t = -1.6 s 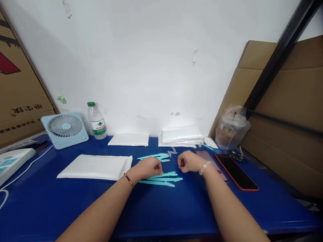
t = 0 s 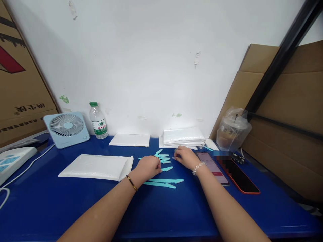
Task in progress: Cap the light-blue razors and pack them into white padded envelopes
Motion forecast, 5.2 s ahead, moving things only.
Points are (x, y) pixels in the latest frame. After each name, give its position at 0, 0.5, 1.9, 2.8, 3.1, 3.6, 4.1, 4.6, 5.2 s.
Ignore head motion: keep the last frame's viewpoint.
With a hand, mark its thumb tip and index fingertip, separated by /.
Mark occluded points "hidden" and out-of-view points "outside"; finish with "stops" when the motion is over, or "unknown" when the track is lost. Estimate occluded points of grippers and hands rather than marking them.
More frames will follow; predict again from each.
light-blue razor: (158, 184) (158, 184) (158, 184) (158, 184) (158, 184) (165, 183) (163, 155) stops
light-blue razor: (165, 181) (165, 181) (169, 173) (165, 160) (165, 162) hidden hidden hidden hidden
clear plastic razor cap: hidden hidden (181, 160) (180, 157) (172, 161) hidden hidden hidden hidden
left hand: (161, 172)/(158, 172) (162, 171)/(159, 171) (164, 173)/(162, 174) (159, 162)/(158, 163) (161, 163)/(159, 164) (162, 186)/(161, 183) (163, 158)/(160, 159) (164, 157)/(160, 158) (163, 155)/(159, 155)
right hand: (175, 158)/(175, 158) (177, 150)/(174, 150) (183, 159)/(184, 160) (182, 155)/(181, 156) (175, 159)/(174, 160) (181, 154)/(176, 152) (176, 156)/(175, 156) (178, 152)/(178, 150) (178, 145)/(177, 145)

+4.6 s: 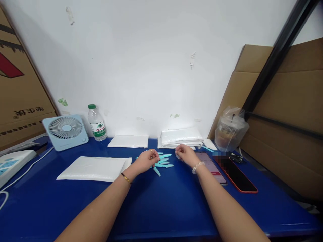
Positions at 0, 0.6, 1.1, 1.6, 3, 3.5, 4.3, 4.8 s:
white padded envelope: (94, 169) (94, 169) (94, 169) (94, 169) (94, 169) (94, 169) (98, 171) (121, 168)
bunch of light-blue razors: (160, 163) (160, 163) (160, 163) (160, 163) (160, 167) (164, 161) (160, 158) (155, 166)
clear plastic razor cap: (177, 151) (171, 150) (171, 149) (170, 149) hidden hidden hidden hidden
left hand: (161, 158)/(158, 160) (160, 156)/(157, 157) (160, 156)/(157, 156) (160, 155)/(157, 156) (157, 172)/(158, 167) (165, 166)/(164, 164) (100, 189)/(117, 152) (127, 177)/(135, 160)
right hand: (176, 153)/(176, 151) (175, 146)/(175, 146) (175, 145)/(175, 148) (174, 146)/(175, 150) (165, 171)/(162, 166) (172, 149)/(164, 143) (170, 162)/(171, 163) (167, 166)/(167, 163)

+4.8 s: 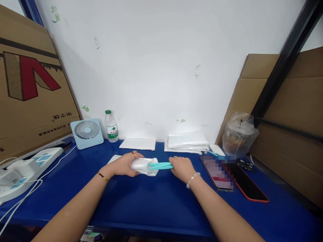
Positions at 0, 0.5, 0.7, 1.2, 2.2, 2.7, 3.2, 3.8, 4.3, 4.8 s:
white padded envelope: (132, 165) (151, 160) (157, 161) (153, 167) (180, 129) (174, 129) (141, 141) (145, 141) stops
white padded envelope: (187, 140) (187, 140) (187, 140) (187, 140) (187, 140) (187, 140) (187, 140) (185, 140) (151, 150) (152, 154)
bunch of light-blue razors: (161, 166) (165, 154) (165, 149) hidden hidden hidden hidden hidden hidden hidden
left hand: (137, 174)/(144, 159) (157, 169)/(161, 149) (164, 165)/(163, 143) (157, 167)/(158, 143) (143, 144)/(142, 142) (145, 149)/(144, 149) (140, 148)/(138, 149) (142, 149)/(139, 147) (141, 144)/(155, 146) (139, 140)/(145, 142)
right hand: (173, 167)/(173, 165) (166, 147)/(167, 149) (168, 137)/(162, 137) (164, 152)/(153, 145) (198, 126)/(199, 130) (180, 119)/(182, 122) (152, 132)/(152, 136) (201, 135)/(204, 137) (165, 151)/(159, 143) (175, 163)/(169, 159)

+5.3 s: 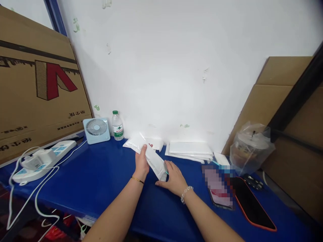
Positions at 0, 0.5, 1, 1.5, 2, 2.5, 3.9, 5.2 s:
white padded envelope: (150, 157) (140, 149) (143, 153) (125, 149) (116, 150) (135, 155) (121, 154) (118, 160)
bunch of light-blue razors: hidden hidden (161, 174) (156, 167) (157, 171) (173, 177) (158, 175) (167, 188)
left hand: (146, 144)/(146, 142) (144, 141)/(141, 135) (146, 145)/(141, 140) (124, 143)/(123, 140) (111, 143)/(113, 141) (131, 148)/(135, 147) (112, 150)/(87, 152) (169, 193)/(171, 178)
right hand: (157, 183)/(165, 160) (156, 185)/(162, 161) (154, 183)/(159, 164) (159, 173)/(159, 170) (164, 173)/(163, 166) (153, 171)/(155, 164) (171, 174)/(168, 170) (180, 156)/(182, 156)

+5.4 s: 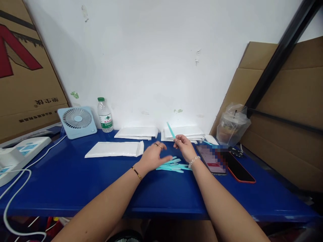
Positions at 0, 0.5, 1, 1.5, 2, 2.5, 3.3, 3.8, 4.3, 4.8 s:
light-blue razor: (171, 131) (164, 149) (165, 151) (165, 151) (165, 151) hidden hidden hidden hidden hidden
left hand: (170, 157)/(167, 148) (159, 148)/(158, 152) (165, 159)/(163, 157) (163, 156)/(160, 159) (159, 150)/(158, 147) (161, 154)/(159, 150) (165, 156)/(161, 159) (163, 158)/(163, 155) stops
right hand: (174, 140)/(175, 139) (172, 150)/(171, 147) (175, 162)/(175, 158) (177, 152)/(178, 152) (173, 161)/(174, 158) (178, 154)/(179, 153) (175, 156)/(176, 155) (177, 166)/(178, 164) (178, 153)/(180, 153) (183, 169)/(182, 167)

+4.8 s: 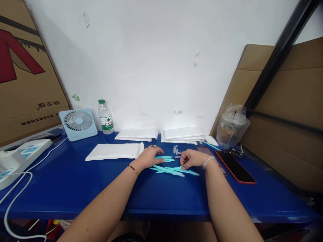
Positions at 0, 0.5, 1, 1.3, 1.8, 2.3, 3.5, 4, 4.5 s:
left hand: (165, 159)/(164, 154) (163, 157)/(162, 158) (165, 158)/(166, 154) (170, 161)/(170, 160) (163, 160)/(164, 155) (169, 164)/(168, 163) (166, 158)/(167, 157) (158, 144)/(160, 147) (159, 145)/(160, 149)
right hand: (183, 170)/(183, 168) (179, 157)/(180, 156) (194, 176)/(192, 171) (182, 167)/(182, 164) (179, 166)/(180, 163) (177, 170)/(176, 170) (171, 169)/(173, 168) (180, 142)/(179, 141) (175, 144)/(175, 147)

